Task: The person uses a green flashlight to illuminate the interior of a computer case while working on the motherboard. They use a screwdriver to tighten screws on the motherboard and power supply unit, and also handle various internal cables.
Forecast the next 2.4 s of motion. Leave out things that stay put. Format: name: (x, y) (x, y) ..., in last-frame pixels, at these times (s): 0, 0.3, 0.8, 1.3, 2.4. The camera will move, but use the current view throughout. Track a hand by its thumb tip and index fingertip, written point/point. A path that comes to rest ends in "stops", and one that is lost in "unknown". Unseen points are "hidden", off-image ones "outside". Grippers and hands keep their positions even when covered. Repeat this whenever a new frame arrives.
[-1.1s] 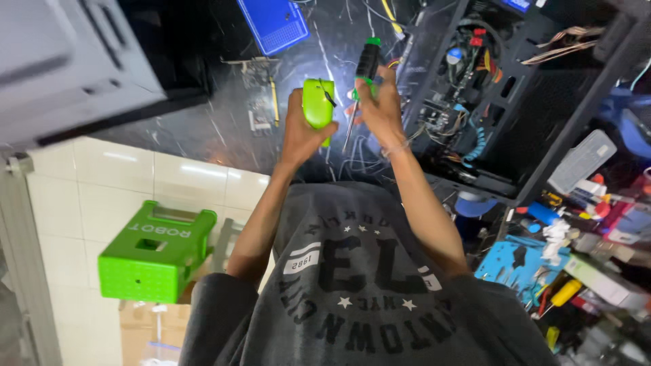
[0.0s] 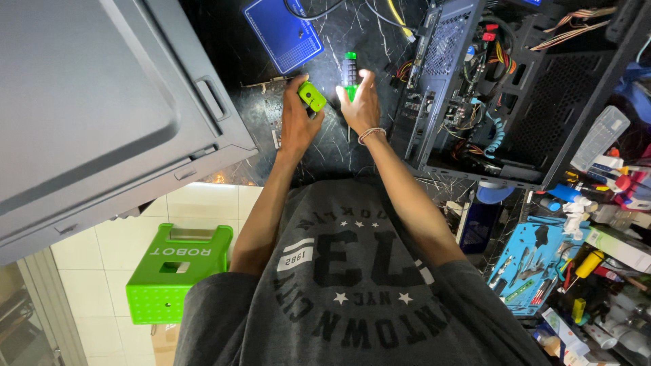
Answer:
black computer case: (519, 86) (519, 86) (519, 86) (519, 86) (537, 60)
yellow network cable: (398, 17) (398, 17) (398, 17) (398, 17) outside
left hand: (320, 111)/(305, 77) (325, 108)/(310, 76) (331, 123)/(312, 72) (407, 73)/(422, 50) (419, 37)/(428, 29)
right hand: (340, 88)/(361, 70) (348, 86)/(369, 70) (393, 93)/(391, 76) (456, 76)/(452, 70) (472, 45)/(460, 26)

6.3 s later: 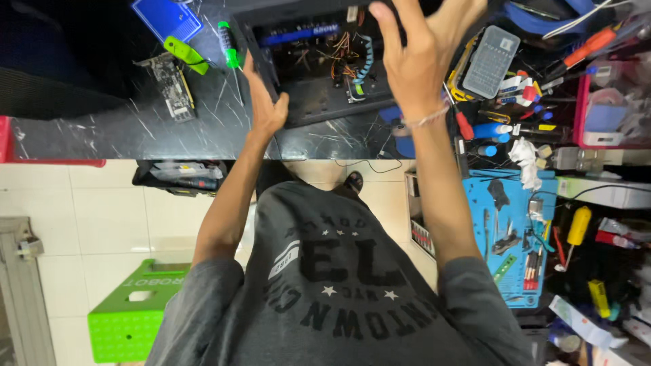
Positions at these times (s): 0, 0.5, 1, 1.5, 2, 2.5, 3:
black computer case: (341, 56) (328, 63) (344, 53) (348, 48) (364, 71) (384, 60) (391, 73)
left hand: (283, 92)/(251, 51) (300, 108)/(257, 65) (324, 102)/(279, 72) (258, 16)/outside (254, 39)/(269, 39) (279, 60)/(287, 56) (299, 57)/(284, 22)
right hand: outside (350, 75)/(381, 52) (373, 58)/(413, 38) (297, 105)/(317, 106) (336, 108)/(345, 113) (381, 94)/(377, 97) (290, 114)/(286, 113)

